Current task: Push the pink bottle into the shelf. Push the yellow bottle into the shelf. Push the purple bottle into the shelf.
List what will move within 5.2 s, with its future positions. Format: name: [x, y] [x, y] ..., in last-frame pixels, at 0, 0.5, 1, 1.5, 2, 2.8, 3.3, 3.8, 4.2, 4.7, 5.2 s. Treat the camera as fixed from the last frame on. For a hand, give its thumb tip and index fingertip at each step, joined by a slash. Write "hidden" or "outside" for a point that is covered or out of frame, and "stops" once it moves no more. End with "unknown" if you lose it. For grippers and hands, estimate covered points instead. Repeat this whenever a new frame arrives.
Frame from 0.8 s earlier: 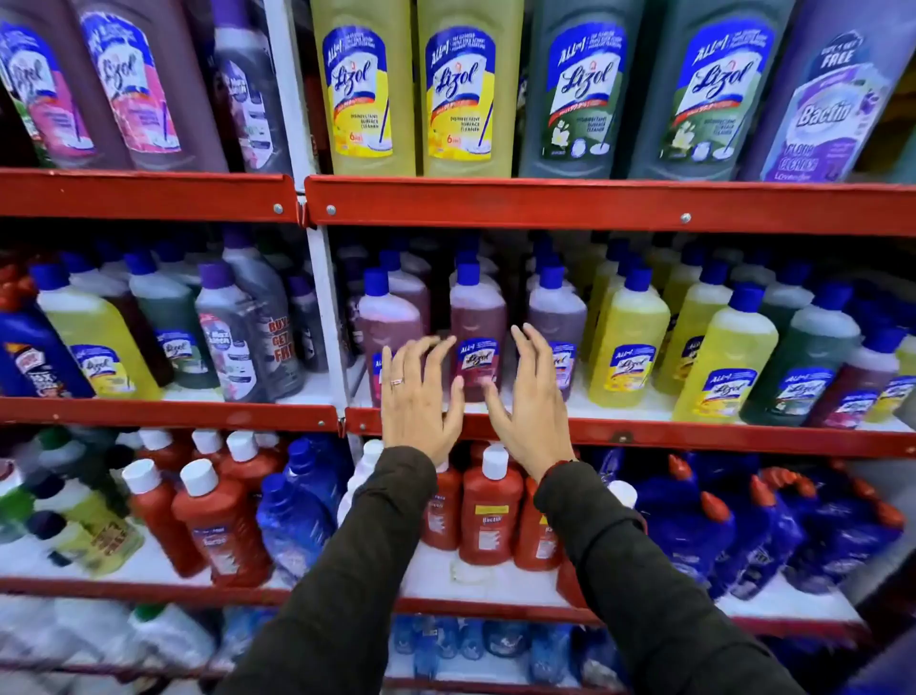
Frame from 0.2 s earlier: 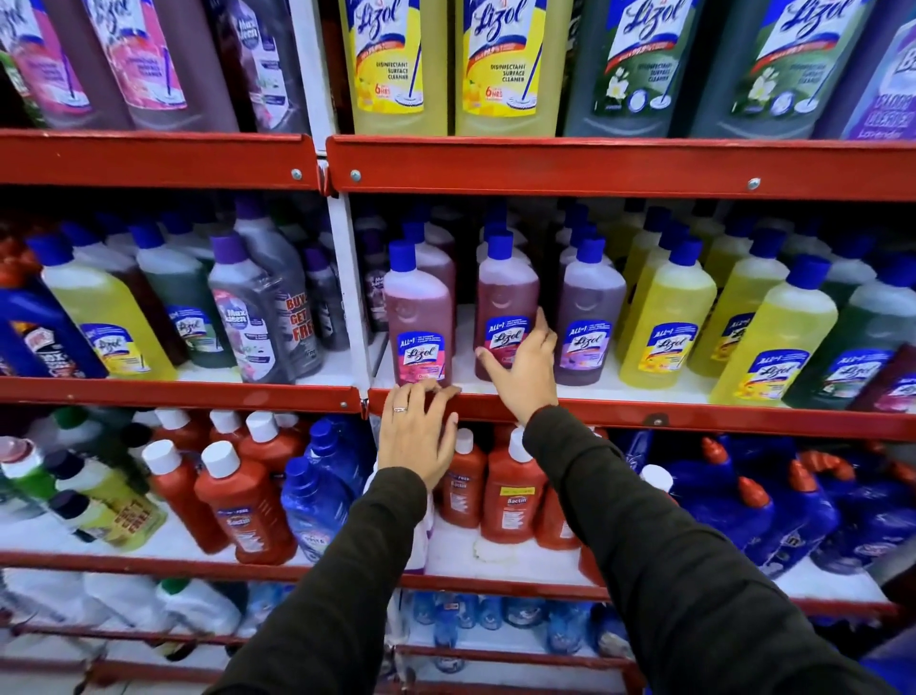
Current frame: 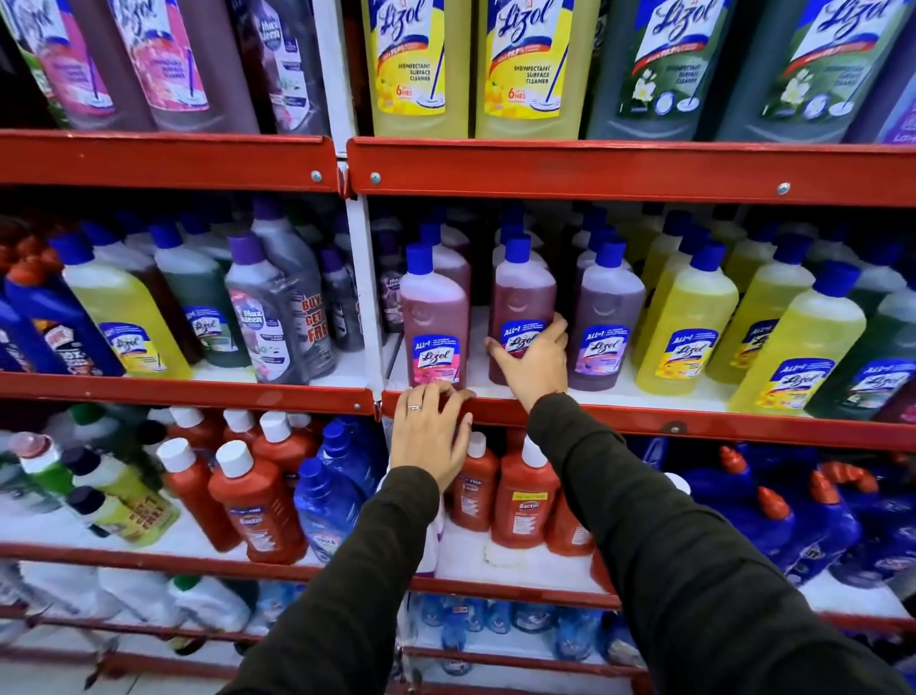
yellow Lizol bottle: [690, 321] [690, 321] [690, 321] [690, 321] [690, 321] [696, 321] [702, 331] stops
left hand: [462, 416]/[458, 397] [463, 413]/[456, 400] [460, 414]/[455, 402] [463, 414]/[454, 402] [464, 412]/[455, 401] [460, 416]/[455, 400] [463, 414]/[454, 396] [484, 402]/[469, 392] [701, 399]/[675, 361] [724, 368]/[671, 341] [672, 386]/[659, 354]
right hand: [485, 342]/[550, 320] [481, 357]/[544, 337] [522, 345]/[563, 333] [563, 342]/[632, 324] [566, 356]/[642, 340] [647, 347]/[727, 335] [653, 358]/[733, 341] [657, 365]/[737, 345] [743, 360]/[750, 346] [743, 366]/[738, 345] [748, 380]/[723, 374]

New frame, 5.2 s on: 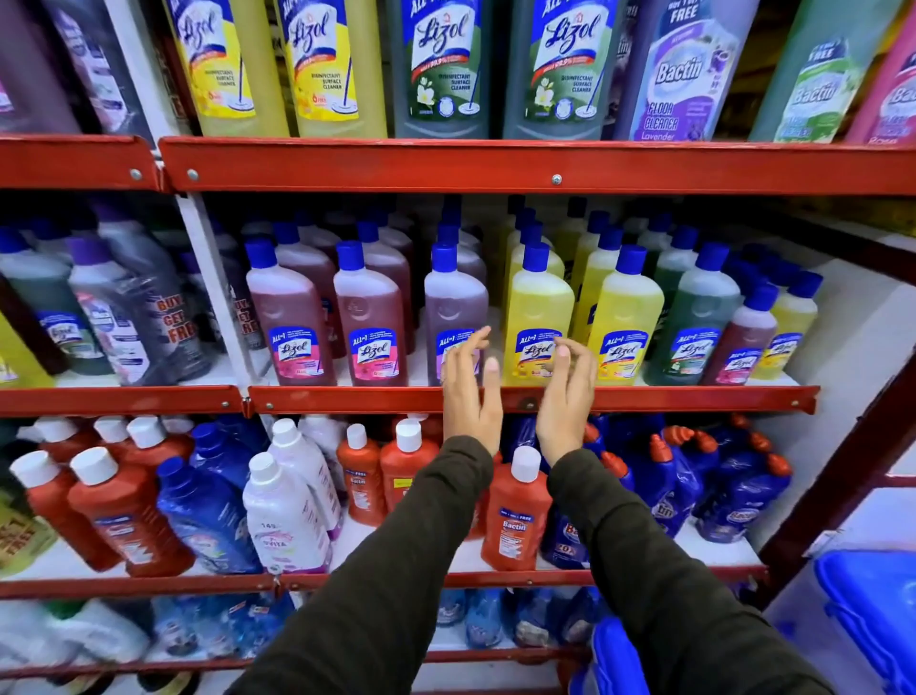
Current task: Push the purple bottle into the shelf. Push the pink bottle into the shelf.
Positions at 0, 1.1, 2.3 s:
left hand: [491, 358]/[485, 331] [434, 347]/[425, 322] [347, 347]/[338, 323]
right hand: [562, 350]/[551, 348] [482, 345]/[488, 338] [381, 349]/[399, 337]

